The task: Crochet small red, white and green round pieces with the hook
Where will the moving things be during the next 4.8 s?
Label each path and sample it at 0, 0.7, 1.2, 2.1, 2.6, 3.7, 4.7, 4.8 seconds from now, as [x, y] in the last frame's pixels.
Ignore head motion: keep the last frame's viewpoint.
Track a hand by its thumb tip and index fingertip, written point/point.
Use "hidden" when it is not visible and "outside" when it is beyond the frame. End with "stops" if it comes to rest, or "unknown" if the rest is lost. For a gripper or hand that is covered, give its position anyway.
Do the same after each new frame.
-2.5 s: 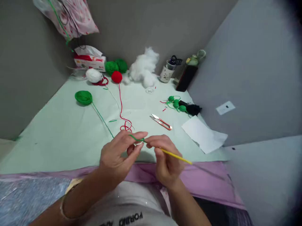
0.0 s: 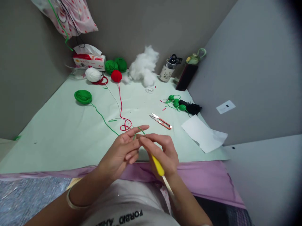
yellow-handled crochet hook: [159, 167] [176, 134] [162, 170] [171, 137] [177, 147] [180, 143] [185, 139] [184, 140]
small red, white and green crochet piece: [141, 142] [145, 140] [144, 142] [147, 140] [140, 139] [140, 136] [144, 140] [144, 140]
left hand: [148, 136]/[148, 126] [147, 138]/[147, 129] [148, 139]/[147, 126] [148, 137]/[148, 126] [145, 139]/[144, 127] [144, 133]/[146, 126] [147, 136]/[143, 135] [147, 137]/[143, 135]
right hand: [148, 145]/[141, 140] [165, 132]/[156, 136] [150, 148]/[143, 142] [157, 134]/[152, 134] [159, 143]/[150, 141] [160, 137]/[154, 135] [170, 133]/[163, 134] [168, 135]/[161, 137]

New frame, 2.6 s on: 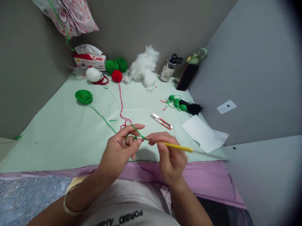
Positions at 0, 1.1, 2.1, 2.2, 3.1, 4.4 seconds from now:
yellow-handled crochet hook: [177, 147] [180, 143] [185, 138] [184, 140] [182, 140] [183, 147]
left hand: [145, 139]/[144, 127] [144, 133]/[146, 126] [147, 136]/[143, 135] [146, 137]/[143, 135] [149, 138]/[144, 136] [147, 141]/[144, 122]
right hand: [158, 143]/[150, 141] [160, 137]/[153, 135] [170, 133]/[162, 134] [168, 135]/[161, 136] [165, 136]/[159, 136] [165, 141]/[156, 141]

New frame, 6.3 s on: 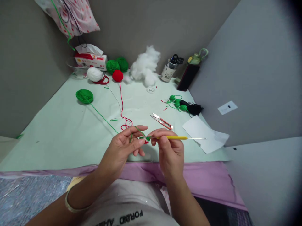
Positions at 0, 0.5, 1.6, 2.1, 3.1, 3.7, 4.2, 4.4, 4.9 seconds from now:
yellow-handled crochet hook: [174, 137] [181, 139] [177, 160] [158, 163] [180, 139] [164, 181] [182, 149] [179, 143] [176, 137]
small red, white and green crochet piece: [147, 140] [143, 139] [143, 137] [141, 137] [142, 141] [138, 140] [138, 138] [144, 141] [143, 145]
left hand: [148, 138]/[147, 129] [146, 138]/[145, 129] [146, 134]/[146, 123] [149, 137]/[147, 122] [144, 138]/[145, 128] [141, 140]/[141, 132] [142, 135]/[140, 119] [146, 139]/[145, 123] [147, 143]/[150, 125]
right hand: [160, 135]/[153, 136] [166, 136]/[158, 138] [155, 148]/[148, 141] [148, 144]/[142, 137] [163, 136]/[154, 138] [146, 152]/[139, 146] [163, 142]/[154, 140] [163, 139]/[154, 140] [166, 135]/[159, 137]

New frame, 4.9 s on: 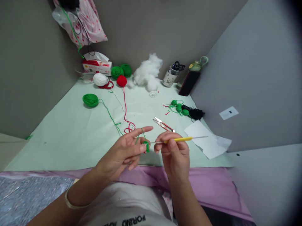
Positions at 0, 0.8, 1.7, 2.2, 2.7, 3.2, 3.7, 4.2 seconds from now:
yellow-handled crochet hook: [179, 140] [170, 138] [173, 137] [166, 156] [160, 158] [176, 145] [154, 163] [179, 143]
small red, white and green crochet piece: [147, 148] [144, 140] [140, 136] [144, 143] [142, 141] [140, 139] [140, 141] [142, 143]
left hand: [151, 146]/[154, 129] [150, 140]/[147, 125] [146, 133]/[141, 119] [148, 134]/[148, 125] [149, 133]/[149, 125] [147, 133]/[148, 125] stops
right hand: [170, 138]/[162, 140] [158, 134]/[152, 135] [158, 135]/[150, 135] [152, 141]/[147, 136] [149, 142]/[143, 136] [157, 138]/[152, 135] [149, 143]/[141, 139] [160, 137]/[155, 134]

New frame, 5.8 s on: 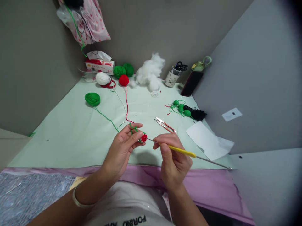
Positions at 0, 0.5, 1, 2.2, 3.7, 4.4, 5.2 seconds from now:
yellow-handled crochet hook: [182, 151] [174, 153] [172, 148] [178, 150] [180, 141] [182, 142] [121, 127]
small red, white and green crochet piece: [143, 138] [145, 141] [146, 140] [149, 140] [154, 150] [155, 143] [100, 113]
left hand: [144, 129]/[142, 125] [147, 132]/[145, 126] [144, 132]/[142, 126] [146, 139]/[146, 130] [155, 149]/[156, 147] [157, 145]/[154, 142] [98, 97]/[95, 103]
right hand: [162, 143]/[155, 142] [155, 146]/[149, 142] [156, 142]/[150, 140] [162, 144]/[159, 143] [174, 139]/[167, 144] [164, 137]/[159, 137] [163, 128]/[161, 119]

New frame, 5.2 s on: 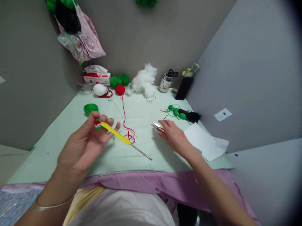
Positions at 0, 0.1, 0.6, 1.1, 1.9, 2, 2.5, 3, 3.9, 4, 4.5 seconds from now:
yellow-handled crochet hook: [118, 135] [104, 132] [107, 152] [114, 161] [135, 125] [141, 120] [152, 112] [152, 108] [145, 110] stops
small red, white and green crochet piece: [98, 124] [84, 120] [94, 133] [106, 141] [123, 116] [129, 115] [140, 113] [141, 111] [138, 115] stops
red-handled thread snips: [160, 128] [161, 129] [140, 132] [119, 140] [138, 131] stops
left hand: [96, 110]/[93, 115] [79, 105]/[75, 111] [87, 122]/[83, 124] [99, 129]/[98, 134] [121, 106]/[121, 108] [128, 105]/[129, 106] [140, 111]/[137, 109] [129, 104]/[131, 107] [133, 109]/[130, 115] [133, 110]/[130, 115] [131, 109]/[129, 109]
right hand: [160, 132]/[157, 124] [162, 131]/[162, 129] [143, 129]/[138, 130] [118, 147]/[122, 140] [131, 136]/[132, 109] [134, 124]/[131, 107] [141, 111]/[140, 110] [141, 111]/[143, 108] [139, 113]/[143, 115] stops

